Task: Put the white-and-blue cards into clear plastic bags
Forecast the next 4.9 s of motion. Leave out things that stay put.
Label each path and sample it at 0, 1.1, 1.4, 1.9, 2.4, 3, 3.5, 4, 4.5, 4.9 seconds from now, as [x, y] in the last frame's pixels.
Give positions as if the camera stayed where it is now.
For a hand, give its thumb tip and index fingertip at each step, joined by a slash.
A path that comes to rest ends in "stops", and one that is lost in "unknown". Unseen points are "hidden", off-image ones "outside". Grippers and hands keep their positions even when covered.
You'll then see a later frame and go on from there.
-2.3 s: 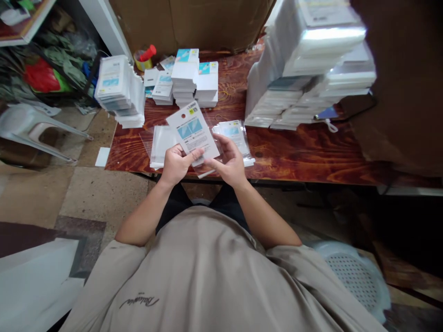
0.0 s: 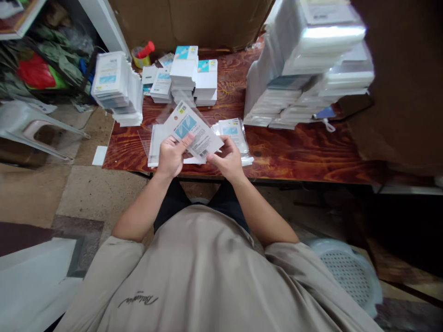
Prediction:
white-and-blue card: [193, 132] [229, 136] [229, 136] [229, 136] [229, 136] [229, 136] hidden hidden hidden hidden
clear plastic bag: [183, 122] [229, 140] [229, 140] [229, 140] [229, 140] [229, 140] hidden hidden hidden hidden
white-and-blue card: hidden [193, 143] [195, 143] [195, 143] [213, 140] [204, 142] [220, 125] [230, 137] stops
clear plastic bag: [159, 143] [163, 144] [163, 138] [168, 148] [161, 121] [167, 121] [220, 129] [232, 139] stops
white-and-blue card: hidden hidden hidden hidden [193, 153] [193, 153] [193, 153] [194, 144] [196, 143] [197, 139]
left hand: [196, 132]/[191, 132] [164, 146]/[152, 130] [165, 143]/[158, 136] [174, 140]/[173, 138] [172, 119]/[170, 127] [186, 129]/[181, 131] [178, 135]/[169, 134] [163, 143]/[153, 139] [158, 141]/[150, 137] [153, 126]/[153, 129]
right hand: [204, 156]/[213, 145] [195, 162]/[194, 162] [194, 163]/[193, 161] [197, 164]/[197, 167] [236, 141]/[241, 149] [215, 151]/[218, 158] [230, 135]/[236, 133] [196, 162]/[195, 153] [197, 164]/[198, 165] [205, 154]/[201, 156]

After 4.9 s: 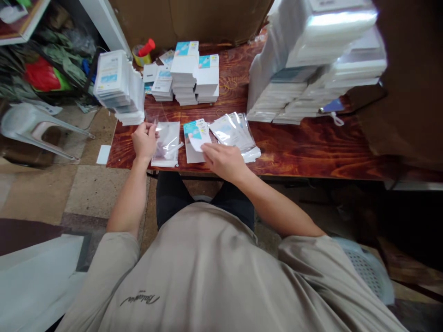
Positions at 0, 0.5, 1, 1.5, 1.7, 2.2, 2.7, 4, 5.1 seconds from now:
white-and-blue card: [197, 136] [192, 125] [207, 152] [204, 149] [211, 147] [209, 133] [185, 126] [234, 131] [234, 131]
clear plastic bag: [163, 136] [166, 125] [166, 123] [165, 132] [164, 136] [164, 128] [185, 129] [235, 133] [235, 133]
white-and-blue card: hidden [193, 129] [193, 129] [193, 129] [193, 129] [193, 129] hidden [195, 139] [200, 146]
clear plastic bag: hidden hidden hidden hidden hidden hidden [163, 145] [164, 137] [158, 115]
left hand: [154, 124]/[154, 127] [177, 128]/[177, 126] [173, 122]/[170, 126] [183, 127]/[180, 129] [181, 126]/[179, 130] [188, 131]/[185, 135] [205, 145]/[200, 142] [155, 131]/[157, 135] [166, 116]/[165, 124]
right hand: [206, 151]/[203, 153] [207, 122]/[207, 131] [220, 146]/[225, 150] [218, 143]/[221, 149] [226, 140]/[228, 147] [226, 133]/[223, 140] [197, 147]/[208, 139] [198, 158]/[200, 149] [216, 145]/[216, 157]

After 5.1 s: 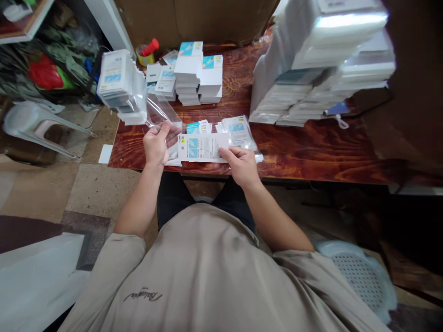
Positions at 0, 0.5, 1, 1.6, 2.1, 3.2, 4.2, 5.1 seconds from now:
white-and-blue card: [204, 148] [202, 142] [228, 122] [241, 131] [241, 131] [241, 131] [241, 131] hidden
clear plastic bag: [161, 116] [168, 120] [229, 126] [242, 134] [242, 134] [242, 134] [242, 134] hidden
white-and-blue card: [196, 128] [196, 128] [196, 128] [199, 141] [199, 140] [219, 145] [203, 129] [237, 131]
clear plastic bag: hidden hidden [170, 141] [168, 140] [165, 133] [168, 123] [205, 134] [238, 134]
white-and-blue card: hidden hidden hidden hidden hidden [196, 129] hidden [198, 138]
left hand: [170, 117]/[167, 125] [186, 127]/[182, 129] unknown
right hand: [220, 147]/[219, 159] [209, 158]/[208, 161] [235, 134]/[238, 134] [198, 162]/[199, 155] [202, 163]/[201, 163] [241, 144]/[243, 147] [218, 143]/[220, 142] [202, 156]/[200, 157]

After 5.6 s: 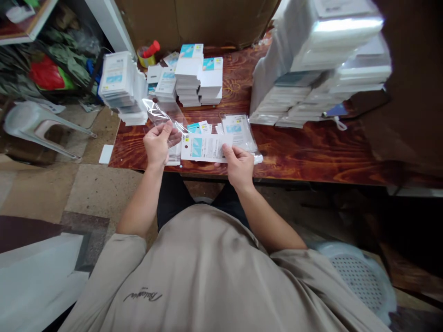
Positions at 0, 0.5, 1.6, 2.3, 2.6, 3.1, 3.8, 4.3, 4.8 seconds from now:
white-and-blue card: [207, 148] [202, 138] [241, 128] stops
clear plastic bag: [165, 120] [173, 122] [242, 131] stops
white-and-blue card: [197, 128] hidden [200, 140] [216, 134] [208, 141] [223, 133] [211, 149] [202, 147] [199, 129]
clear plastic bag: hidden hidden [168, 143] [161, 122] [167, 127] [172, 131] [170, 127] [167, 125] [200, 134]
left hand: [171, 118]/[171, 127] [194, 132]/[189, 130] [169, 147]/[158, 140] [163, 124]/[160, 127] [174, 125]/[170, 128] [179, 125]/[176, 130] [182, 126]/[178, 132] [182, 126]/[178, 132] [210, 146]/[208, 145]
right hand: [223, 144]/[220, 154] [217, 154]/[216, 155] [205, 158]/[201, 156] [225, 141]/[220, 143] [222, 140]/[219, 148] [240, 134]/[235, 138] [229, 148]/[225, 160] [217, 155]/[212, 163] [205, 154]/[211, 154]

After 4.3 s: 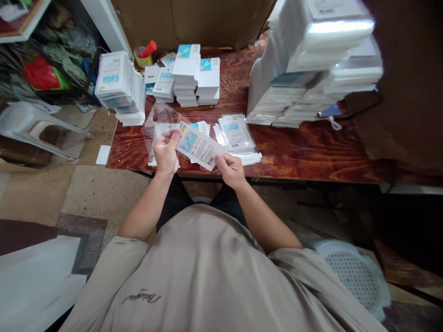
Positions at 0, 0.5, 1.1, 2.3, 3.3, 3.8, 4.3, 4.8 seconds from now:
white-and-blue card: [199, 147] [197, 129] [235, 133] [236, 131] [236, 131] [236, 131] [236, 131] hidden
clear plastic bag: [164, 125] [198, 134] [236, 136] [237, 134] [237, 134] [237, 134] [237, 134] hidden
white-and-blue card: [198, 127] [198, 127] [198, 127] [203, 153] [190, 143] [189, 133] [190, 129] [234, 131]
clear plastic bag: hidden [166, 143] [167, 143] [157, 122] [160, 123] [183, 127] [190, 131] [235, 134]
left hand: [180, 126]/[176, 133] [207, 146]/[206, 145] [168, 145]/[154, 140] [167, 120]/[167, 130] [181, 131]/[177, 130] [206, 144]/[204, 143] [207, 153]/[205, 151] [170, 142]/[157, 137]
right hand: [215, 155]/[210, 163] [202, 154]/[209, 154] [238, 140]/[243, 136] [217, 152]/[216, 161] [200, 159]/[200, 162] [203, 146]/[207, 149] [205, 147]/[213, 157] [239, 136]/[245, 134]

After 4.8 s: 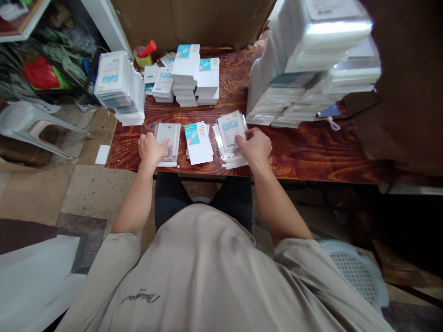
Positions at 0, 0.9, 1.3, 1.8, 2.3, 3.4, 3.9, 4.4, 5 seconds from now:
white-and-blue card: [198, 143] [197, 148] [216, 145] [195, 152] [180, 148] [165, 117] [232, 132] [236, 131] [236, 131]
clear plastic bag: [167, 144] [165, 137] [164, 134] [159, 121] [148, 120] [165, 120] [233, 135] [237, 134] [237, 134]
white-and-blue card: hidden hidden [192, 133] [192, 133] [192, 133] [192, 133] [192, 133] [196, 143] [203, 146]
clear plastic bag: hidden hidden hidden hidden hidden hidden [165, 144] [156, 128] [164, 123]
right hand: [238, 137]/[244, 134] [199, 165]/[204, 167] [217, 143]/[214, 141] [206, 152]/[206, 152] [188, 160]/[190, 165] [175, 129]/[181, 142] [237, 138]/[245, 134] [202, 160]/[197, 160] [217, 145]/[214, 151]

